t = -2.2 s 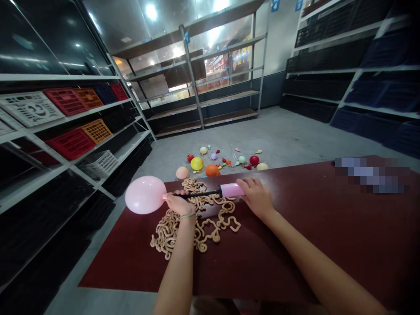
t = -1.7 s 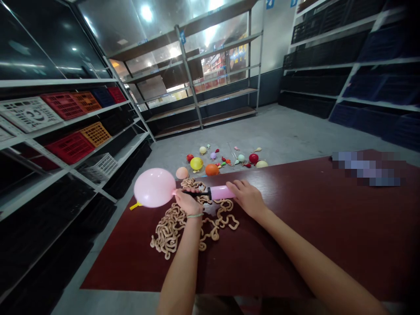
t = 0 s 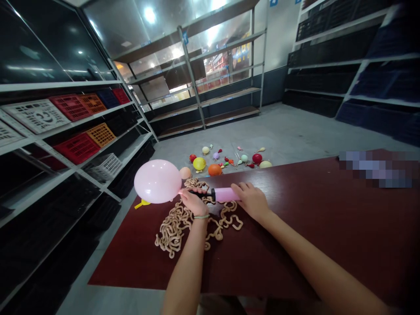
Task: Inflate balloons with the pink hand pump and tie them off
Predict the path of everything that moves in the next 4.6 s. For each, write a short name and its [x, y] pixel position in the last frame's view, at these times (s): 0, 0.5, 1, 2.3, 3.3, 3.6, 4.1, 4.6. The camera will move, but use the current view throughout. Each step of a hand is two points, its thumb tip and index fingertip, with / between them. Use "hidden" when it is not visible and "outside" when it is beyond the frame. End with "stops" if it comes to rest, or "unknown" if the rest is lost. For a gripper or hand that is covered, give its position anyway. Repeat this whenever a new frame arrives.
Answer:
pink balloon: [157, 181] [149, 193] [149, 187] [137, 198] [140, 204] [152, 182] [146, 204] [146, 195]
left hand: [185, 188]/[190, 191] [176, 193]/[182, 193] [180, 188]/[183, 190] [173, 190]/[175, 190] [175, 191]/[179, 191] [184, 186]/[188, 188] [175, 190]/[179, 190] [180, 188]/[183, 187]
right hand: [238, 199]/[233, 186] [244, 196]/[239, 185] [246, 195]/[238, 183] [252, 191]/[245, 181] [246, 197]/[240, 186] [236, 201]/[228, 188] [247, 197]/[240, 185] [248, 196]/[239, 185]

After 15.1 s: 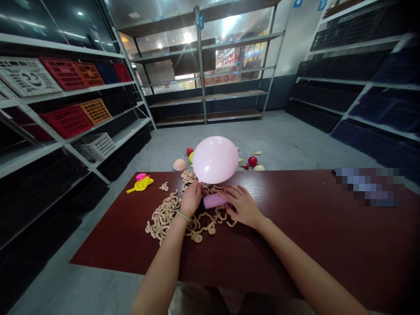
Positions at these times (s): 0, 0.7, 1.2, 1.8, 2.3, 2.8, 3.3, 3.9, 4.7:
pink balloon: [215, 159] [222, 156] [222, 153] [222, 152] [221, 169] [228, 168] [224, 170] [226, 169] [210, 160]
short beige cord: [226, 219] [226, 219] [226, 219] [226, 219] [228, 218] [229, 202] [229, 181] [212, 139] [192, 174]
left hand: [201, 182]/[204, 190] [208, 186]/[209, 191] [209, 184]/[210, 191] [207, 181]/[208, 184] [213, 185]/[213, 189] [213, 186]/[214, 190] [213, 185]/[214, 190] [212, 186]/[214, 189] [195, 178]/[196, 178]
right hand: [228, 205]/[218, 193] [211, 179]/[191, 177] [217, 173]/[201, 173] [218, 178]/[197, 176] [234, 220]/[237, 218] [241, 192]/[241, 191] [240, 154]/[236, 154] [210, 113]/[211, 117] [195, 164]/[197, 167]

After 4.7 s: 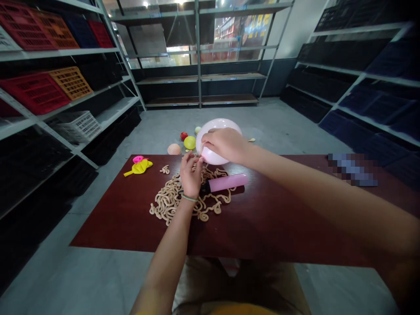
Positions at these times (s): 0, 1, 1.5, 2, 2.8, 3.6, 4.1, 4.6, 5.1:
pink balloon: [219, 141] [198, 133] [210, 145] [205, 134] [227, 162] [228, 162] [228, 162] [235, 164] [231, 155]
short beige cord: [200, 155] [201, 156] [207, 157] [216, 160] [211, 155] [218, 159] [219, 159] [211, 170] [203, 169]
left hand: [201, 159]/[202, 160] [198, 158]/[199, 160] [198, 157]/[199, 160] [206, 161]/[208, 159] [214, 166]/[215, 165] [212, 161]/[212, 171] [212, 161]/[212, 170] [216, 166]/[217, 174] [211, 166]/[213, 171]
right hand: [205, 145]/[205, 148] [207, 155]/[202, 154] [219, 154]/[217, 157] [224, 150]/[223, 154] [215, 144]/[211, 147] [218, 149]/[218, 146] [220, 144]/[219, 141] [214, 148]/[210, 149] [210, 174]/[214, 170]

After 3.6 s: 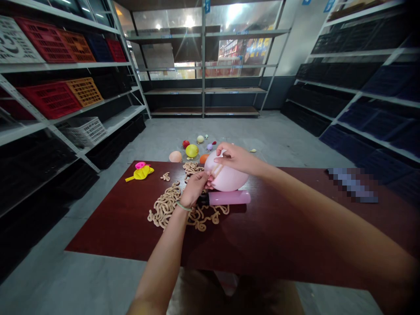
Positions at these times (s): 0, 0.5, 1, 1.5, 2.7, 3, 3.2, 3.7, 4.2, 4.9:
pink balloon: [227, 172] [227, 172] [233, 175] [230, 166] [236, 178] [234, 179] [232, 178] [215, 163] [214, 159] [217, 165]
short beige cord: [217, 169] [218, 169] [211, 179] [203, 178] [211, 171] [204, 172] [203, 170] [207, 169] [204, 173] [199, 172]
left hand: [212, 171]/[212, 180] [211, 170]/[212, 180] [216, 175]/[217, 183] [211, 176]/[212, 180] [212, 171]/[215, 183] [210, 170]/[213, 183] [207, 169]/[211, 179] [206, 169]/[207, 174] [214, 173]/[211, 175] [207, 172]/[206, 174]
right hand: [217, 160]/[218, 156] [219, 155]/[219, 152] [214, 158]/[210, 159] [209, 183]/[214, 180] unknown

